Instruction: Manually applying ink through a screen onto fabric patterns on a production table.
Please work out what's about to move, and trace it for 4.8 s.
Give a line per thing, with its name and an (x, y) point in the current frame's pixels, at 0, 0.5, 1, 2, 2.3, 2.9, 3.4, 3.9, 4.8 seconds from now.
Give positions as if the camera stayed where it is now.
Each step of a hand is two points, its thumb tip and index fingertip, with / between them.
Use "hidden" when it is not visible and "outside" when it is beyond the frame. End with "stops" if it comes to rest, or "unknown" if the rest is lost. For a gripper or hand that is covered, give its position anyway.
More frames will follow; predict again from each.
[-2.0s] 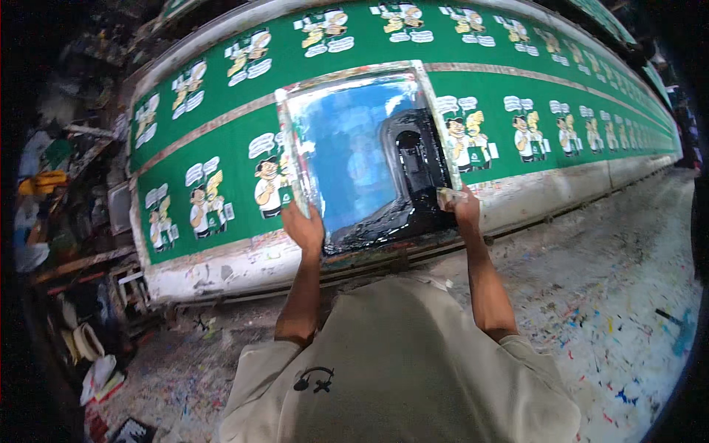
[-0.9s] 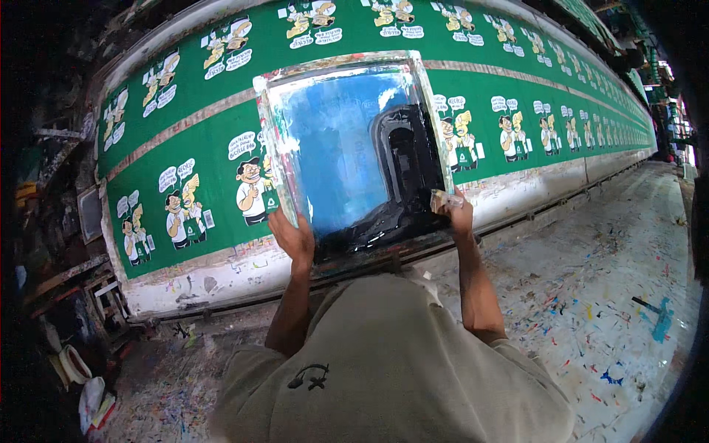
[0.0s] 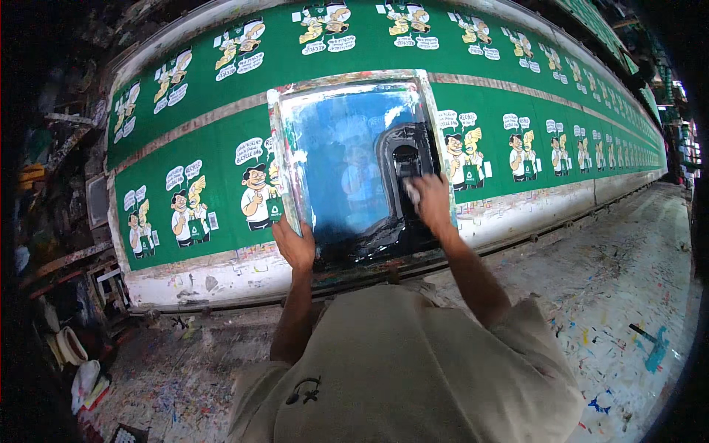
blue mesh printing screen frame: (359, 168) (374, 169) (447, 154) (443, 158) (455, 159) (506, 149) (511, 153) (505, 153) (544, 146)
small wooden squeegee: (412, 192) (444, 206) (496, 197) (485, 192) (505, 192) (540, 186) (543, 194) (536, 161) (565, 171)
left hand: (303, 223)/(283, 213) (309, 214)/(299, 204) (391, 198)/(374, 187) (393, 201)/(375, 194) (392, 199)/(377, 190) (472, 182)/(460, 177) (472, 185)/(459, 179) (474, 186)/(462, 181) (521, 169)/(512, 162)
right hand: (416, 190)/(411, 181) (451, 203)/(453, 200) (502, 198)/(502, 190) (488, 191)/(486, 184) (503, 193)/(501, 189) (545, 181)/(542, 178) (544, 192)/(543, 182) (537, 160)/(535, 158) (563, 168)/(562, 170)

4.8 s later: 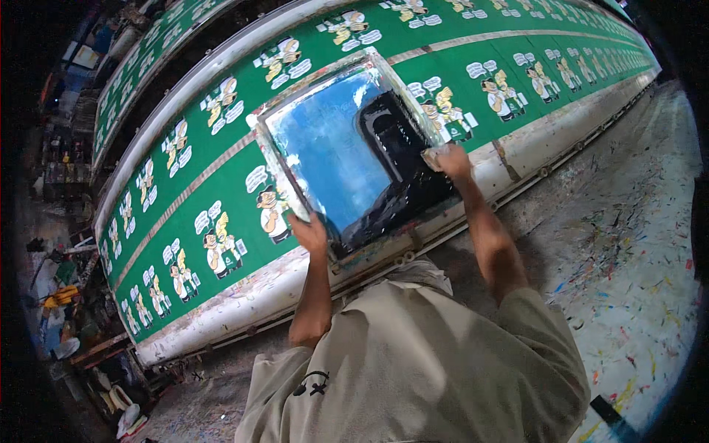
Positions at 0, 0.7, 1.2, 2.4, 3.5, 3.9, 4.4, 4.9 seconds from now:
blue mesh printing screen frame: (352, 155) (350, 167) (351, 166) (421, 125) (469, 94) (485, 95) (483, 99) (481, 100)
small wooden squeegee: (433, 157) (408, 176) (418, 189) (491, 154) (523, 110) (539, 123) (512, 92) (532, 116)
left hand: (306, 217)/(291, 216) (315, 227)/(296, 229) (313, 226)/(296, 229) (389, 180)/(374, 184) (443, 136)/(433, 136) (462, 138)/(452, 139) stops
right hand: (424, 156)/(432, 157) (415, 173)/(410, 170) (418, 186)/(417, 180) (488, 152)/(490, 147) (522, 109)/(524, 111) (537, 123)/(538, 118) (517, 93)/(514, 94) (533, 117)/(532, 114)

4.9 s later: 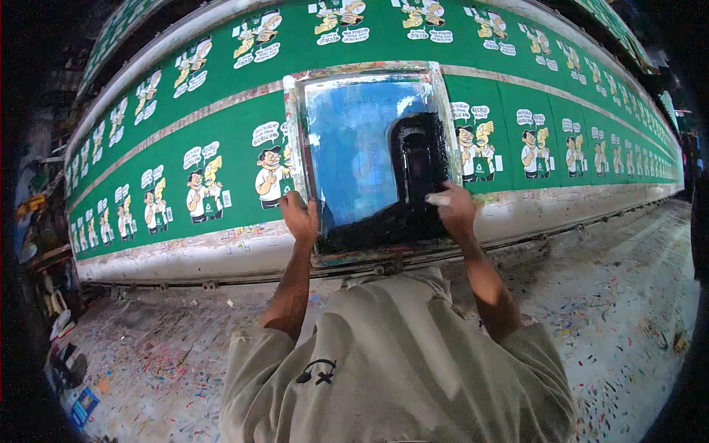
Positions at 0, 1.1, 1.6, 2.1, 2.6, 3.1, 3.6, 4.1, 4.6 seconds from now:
blue mesh printing screen frame: (372, 157) (464, 150) (461, 152) (473, 149) (516, 148) (513, 152) (518, 152) (552, 142) (564, 155)
small wooden squeegee: (436, 199) (515, 204) (496, 176) (518, 192) (549, 192) (546, 184) (549, 197) (578, 172) (586, 193)
left hand: (311, 199)/(296, 193) (408, 188)/(395, 182) (406, 191)/(391, 186) (425, 178)/(414, 178) (479, 177)/(472, 175) (479, 185)/(467, 180) (482, 182)/(470, 176) (528, 165)/(519, 159) (536, 178)/(532, 173)
right hand: (437, 202)/(437, 197) (514, 201)/(516, 196) (501, 177)/(497, 173) (524, 188)/(525, 186) (550, 191)/(552, 190) (552, 183)/(548, 183) (551, 197)/(550, 193) (580, 175)/(578, 172) (586, 192)/(585, 190)

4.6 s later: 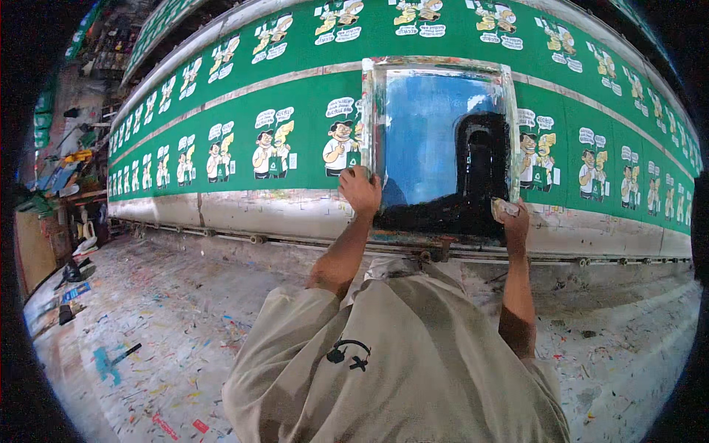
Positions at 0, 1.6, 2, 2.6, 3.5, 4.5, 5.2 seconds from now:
blue mesh printing screen frame: (440, 147) (510, 153) (518, 155) (521, 155) (571, 167) (573, 168) (619, 175)
small wooden squeegee: (502, 209) (559, 210) (558, 219) (549, 216) (597, 218) (599, 219) (635, 220)
left hand: (374, 176)/(360, 170) (459, 179)/(446, 171) (464, 182)/(451, 175) (464, 181)/(451, 178) (531, 185)/(522, 176) (533, 188)/(524, 184) (590, 191)/(585, 186)
right hand: (498, 207)/(503, 205) (562, 214)/(566, 206) (559, 223)/(561, 216) (553, 217)/(553, 211) (600, 214)/(603, 212) (603, 221)/(602, 213) (637, 216)/(637, 218)

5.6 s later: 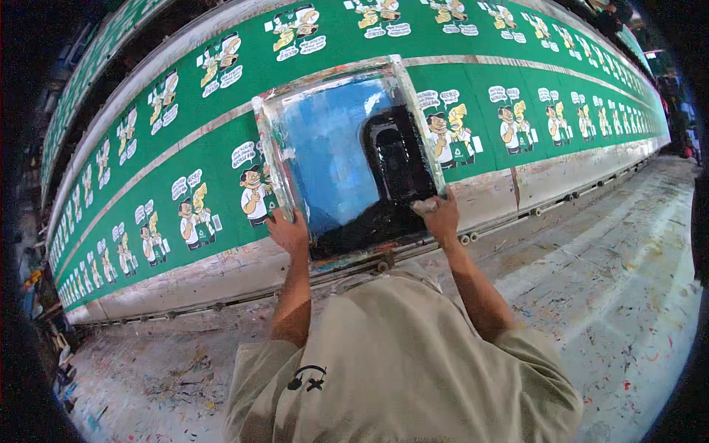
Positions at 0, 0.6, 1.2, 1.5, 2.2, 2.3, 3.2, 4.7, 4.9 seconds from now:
blue mesh printing screen frame: (348, 159) (347, 162) (427, 130) (429, 137) (429, 142) (428, 140) (500, 128) (512, 127) (535, 117)
small wooden squeegee: (422, 206) (404, 205) (494, 153) (497, 177) (475, 155) (480, 178) (544, 162) (551, 159) (568, 138)
left hand: (294, 211)/(279, 211) (295, 213)/(278, 215) (364, 173)/(349, 170) (374, 181)/(356, 182) (384, 188)/(367, 188) (383, 186)/(366, 186) (455, 160)/(442, 157) (475, 155)/(468, 151) (502, 140)/(494, 134)
right hand: (419, 206)/(425, 199) (410, 205)/(404, 201) (488, 150)/(493, 150) (497, 170)/(500, 167) (480, 153)/(475, 150) (482, 175)/(480, 172) (545, 156)/(544, 156) (553, 149)/(550, 152) (570, 135)/(567, 138)

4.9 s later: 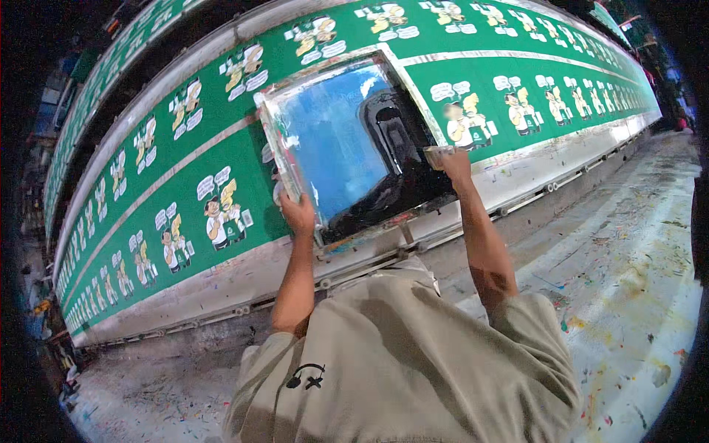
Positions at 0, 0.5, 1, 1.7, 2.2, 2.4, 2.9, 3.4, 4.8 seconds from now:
blue mesh printing screen frame: (353, 148) (380, 146) (381, 153) (436, 123) (458, 129) (460, 128) (453, 130) (479, 113) (508, 117)
small wooden squeegee: (435, 156) (457, 181) (421, 153) (505, 142) (519, 160) (522, 166) (502, 150) (533, 136) (551, 149)
left hand: (300, 195)/(287, 191) (326, 201)/(309, 199) (330, 195)/(317, 195) (382, 158)/(371, 157) (413, 160)/(399, 160) (414, 163)/(400, 163) (412, 166)/(396, 164) (430, 144)/(420, 143) (480, 143)/(469, 138)
right hand: (432, 152)/(437, 155) (451, 178)/(454, 177) (423, 152)/(421, 149) (501, 142)/(500, 142) (520, 157)/(521, 150) (517, 168)/(517, 161) (502, 148)/(500, 144) (533, 131)/(532, 136) (554, 147)/(552, 142)

